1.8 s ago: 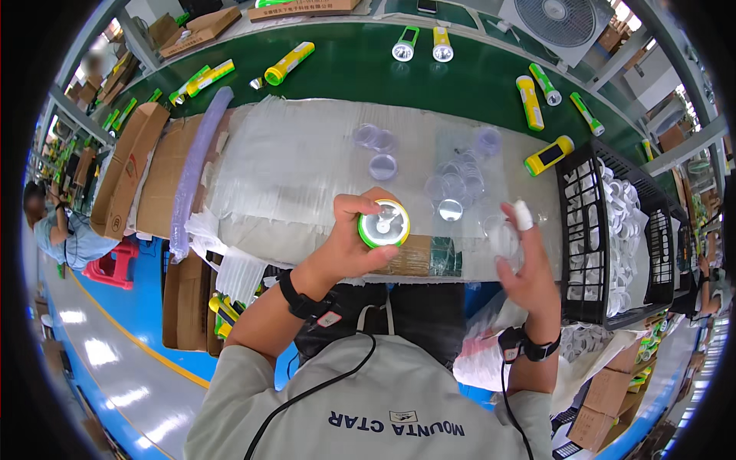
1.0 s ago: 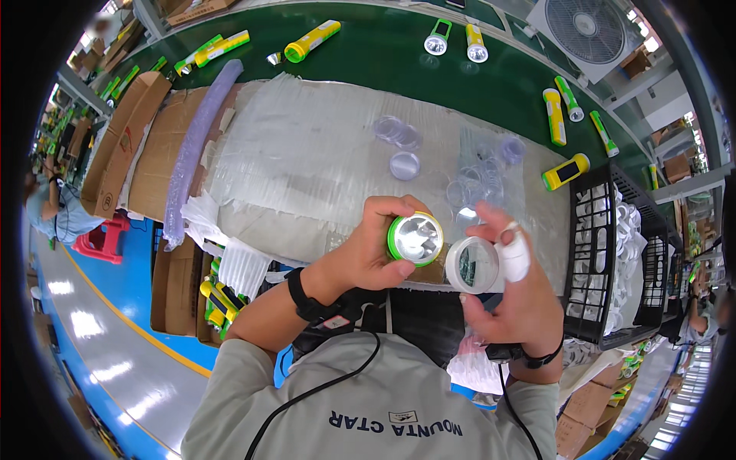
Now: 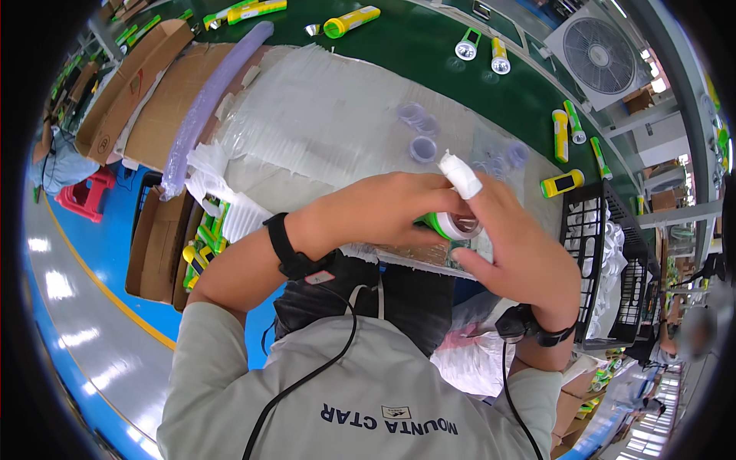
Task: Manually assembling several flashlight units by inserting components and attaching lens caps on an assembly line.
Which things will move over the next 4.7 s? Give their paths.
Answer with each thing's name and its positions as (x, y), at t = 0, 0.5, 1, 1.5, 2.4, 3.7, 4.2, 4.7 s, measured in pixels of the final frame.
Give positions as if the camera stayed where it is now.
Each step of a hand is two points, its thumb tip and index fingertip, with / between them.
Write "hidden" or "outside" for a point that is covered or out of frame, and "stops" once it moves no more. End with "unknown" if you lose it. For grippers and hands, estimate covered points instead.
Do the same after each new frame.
yellow and green flashlight: (439, 223) (435, 218) (440, 221) (445, 220) (447, 226) (489, 214) (479, 71) (479, 71)
white lens ring: (460, 222) (456, 210) (462, 214) (466, 208) (495, 207) (531, 227) (501, 68) (501, 68)
yellow and green flashlight: (352, 21) (352, 21) (352, 21) (352, 21) (352, 21) (352, 21) (352, 21) (394, 15)
left hand: (440, 241)/(466, 214) (442, 238)/(460, 213) (443, 242)/(459, 213) (442, 244)/(467, 217) (442, 259)/(462, 210) (442, 225)/(476, 187) (430, 44)/(422, 24) (376, 25)/outside
right hand: (454, 243)/(458, 164) (449, 229)/(454, 161) (448, 236)/(459, 159) (457, 243)/(475, 171) (491, 237)/(512, 142) (565, 243)/(551, 193) (515, 244)/(522, 225) (562, 253)/(547, 209)

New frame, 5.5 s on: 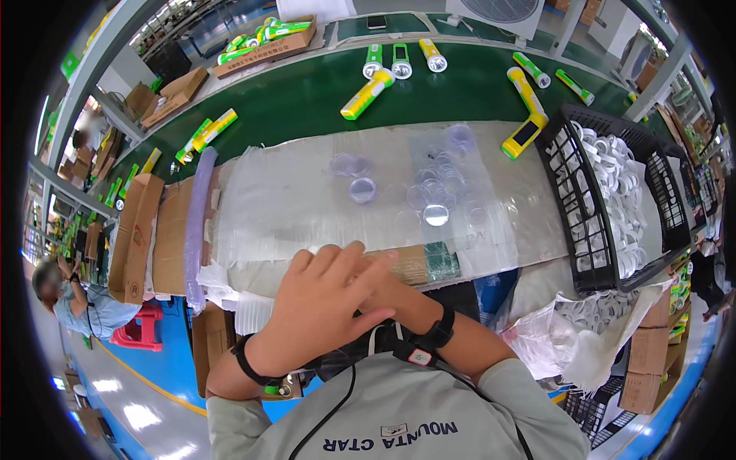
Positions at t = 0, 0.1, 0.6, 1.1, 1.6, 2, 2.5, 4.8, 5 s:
yellow and green flashlight: (321, 191) (329, 205) (372, 283) (380, 286) (369, 286) (386, 294) (391, 282) (397, 297) (373, 279)
clear plastic lens: hidden hidden (478, 216) (478, 216) (372, 282) (389, 293) (399, 277) (402, 298) (358, 273)
left hand: (370, 305)/(374, 250) (376, 310)/(390, 256) (371, 290)/(380, 273) (386, 288)/(397, 261) (400, 314)/(378, 243) (406, 319)/(402, 267) (414, 306)/(405, 253) (418, 313)/(422, 272) (384, 304)/(364, 248)
right hand: (330, 286)/(324, 265) (330, 288)/(321, 265) (390, 260)/(387, 237) (486, 226)/(497, 202) (418, 316)/(385, 310) (423, 314)/(393, 304) (431, 300)/(400, 294) (383, 287)/(374, 223) (454, 289)/(456, 201)

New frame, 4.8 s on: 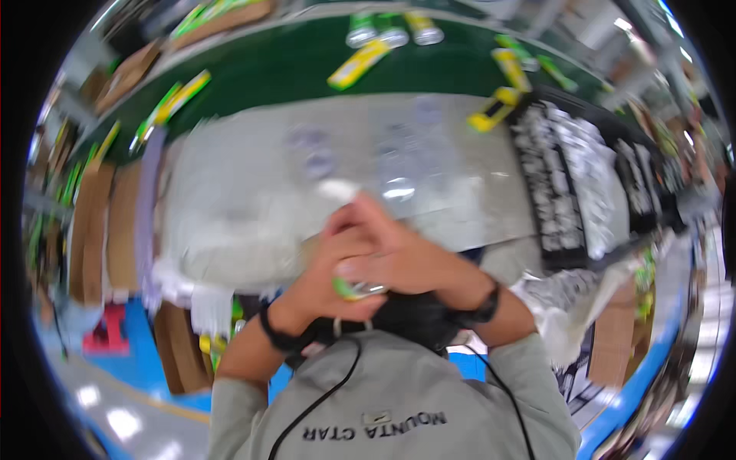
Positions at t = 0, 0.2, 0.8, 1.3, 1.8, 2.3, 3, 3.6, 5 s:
yellow and green flashlight: (357, 284) (328, 267) (329, 269) (321, 270) (321, 247) (327, 251) (330, 246) (331, 253) (349, 265)
white lens ring: hidden hidden hidden (613, 191) (451, 197) (476, 193) (380, 220) (347, 242) (364, 257)
clear plastic lens: (362, 284) (312, 262) (305, 264) (312, 268) (320, 245) (328, 249) (333, 245) hidden hidden
left hand: (380, 299)/(382, 255) (344, 294)/(317, 233) (328, 297)/(304, 234) (336, 298)/(309, 238) (343, 268)/(316, 216) (351, 277)/(325, 222) (356, 274)/(317, 202) (351, 275)/(356, 243) (359, 285)/(372, 255)
right hand: (341, 276)/(326, 203) (423, 276)/(420, 177) (591, 218)/(596, 196) (600, 192)/(611, 171) (463, 189)/(472, 159) (472, 207)/(486, 174) (401, 247)/(394, 144) (362, 268)/(328, 193) (359, 278)/(353, 232)

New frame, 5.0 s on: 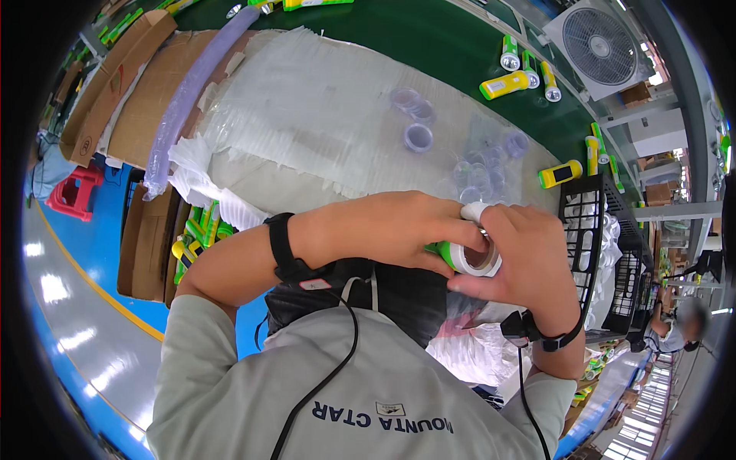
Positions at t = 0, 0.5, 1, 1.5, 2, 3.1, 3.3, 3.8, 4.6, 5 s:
yellow and green flashlight: (446, 250) (450, 244) (446, 239) (446, 246) (444, 237) (461, 252) (449, 287) (453, 287) (464, 279) (444, 294)
white lens ring: (476, 252) (478, 239) (478, 239) (477, 232) (477, 225) (504, 242) (511, 278) (501, 264) (494, 261) (491, 280)
left hand: (444, 271)/(476, 252) (452, 264)/(480, 239) (452, 261)/(483, 238) (450, 267)/(481, 246) (449, 258)/(479, 227) (461, 285)/(481, 214) (473, 315)/(469, 292) (470, 305)/(472, 275) (469, 294)/(484, 259) (472, 294)/(485, 262)
right hand: (456, 266)/(481, 227) (456, 243)/(484, 217) (441, 248)/(456, 177) (453, 245)/(481, 165) (450, 241)/(487, 167) (530, 301)/(558, 165) (520, 344)/(510, 239) (496, 263)/(492, 201) (480, 311)/(497, 221) (519, 314)/(502, 217)

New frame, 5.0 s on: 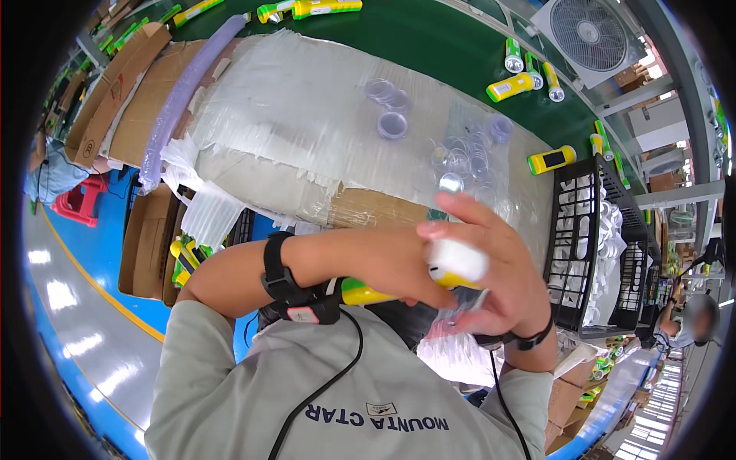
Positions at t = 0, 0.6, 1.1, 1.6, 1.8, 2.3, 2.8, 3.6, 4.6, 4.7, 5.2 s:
yellow and green flashlight: (420, 279) (452, 248) (430, 273) (414, 268) (301, 196) (251, 151) (221, 153) (510, 199) (547, 230) stops
white lens ring: (462, 260) (476, 240) (478, 228) (458, 245) (333, 164) (274, 128) (241, 112) (529, 158) (558, 198) stops
yellow and green flashlight: (328, 7) (328, 7) (328, 7) (328, 7) (328, 7) (328, 7) (328, 7) (328, 7) (356, 12) (364, 3) (373, 183)
left hand: (449, 280)/(464, 246) (441, 269)/(449, 229) (458, 290)/(462, 274) (427, 288)/(428, 248) (334, 212)/(319, 173) (267, 161)/(253, 134) (236, 139)/(234, 139) (502, 186)/(491, 164) (323, 22)/(330, 1) (342, 14)/outside (337, 224)/(370, 142)
right hand: (485, 289)/(461, 183) (464, 228)/(471, 158) (517, 247)/(460, 169) (447, 255)/(471, 167) (466, 237)/(458, 209) (442, 232)/(444, 255) (432, 226)/(427, 245) (543, 274)/(535, 279) (506, 281)/(495, 274) (512, 281)/(501, 272) (349, 203)/(377, 127)

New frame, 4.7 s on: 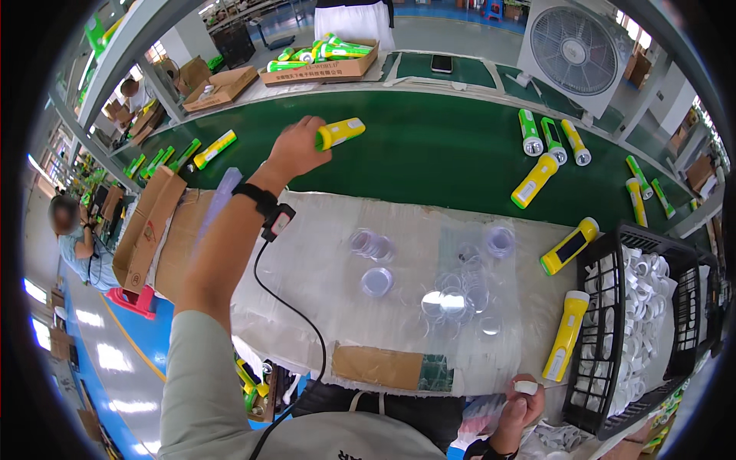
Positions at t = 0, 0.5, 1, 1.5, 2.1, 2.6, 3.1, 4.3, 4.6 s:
yellow and green flashlight: (340, 132) (352, 353) (361, 360) (363, 370) (394, 374) (397, 364) (402, 370) (394, 373) (387, 372)
clear plastic lens: (490, 323) (490, 323) (490, 323) (490, 323) (494, 311) (399, 364) (405, 369) (377, 363) (371, 362)
left hand: (323, 153)/(323, 125) (312, 397)/(324, 341) (364, 405)/(379, 382) (375, 384)/(373, 361) (411, 378)/(420, 366) (405, 393)/(410, 335) (399, 397)/(410, 346) (354, 380)/(373, 319) (350, 380)/(368, 318)
right hand: (520, 402)/(517, 388) (341, 363)/(346, 307) (333, 363)/(339, 337) (353, 364)/(362, 335) (488, 323)/(505, 298) (402, 349)/(427, 285) (407, 375)/(447, 300) (585, 428)/(590, 427) (593, 453)/(606, 434)

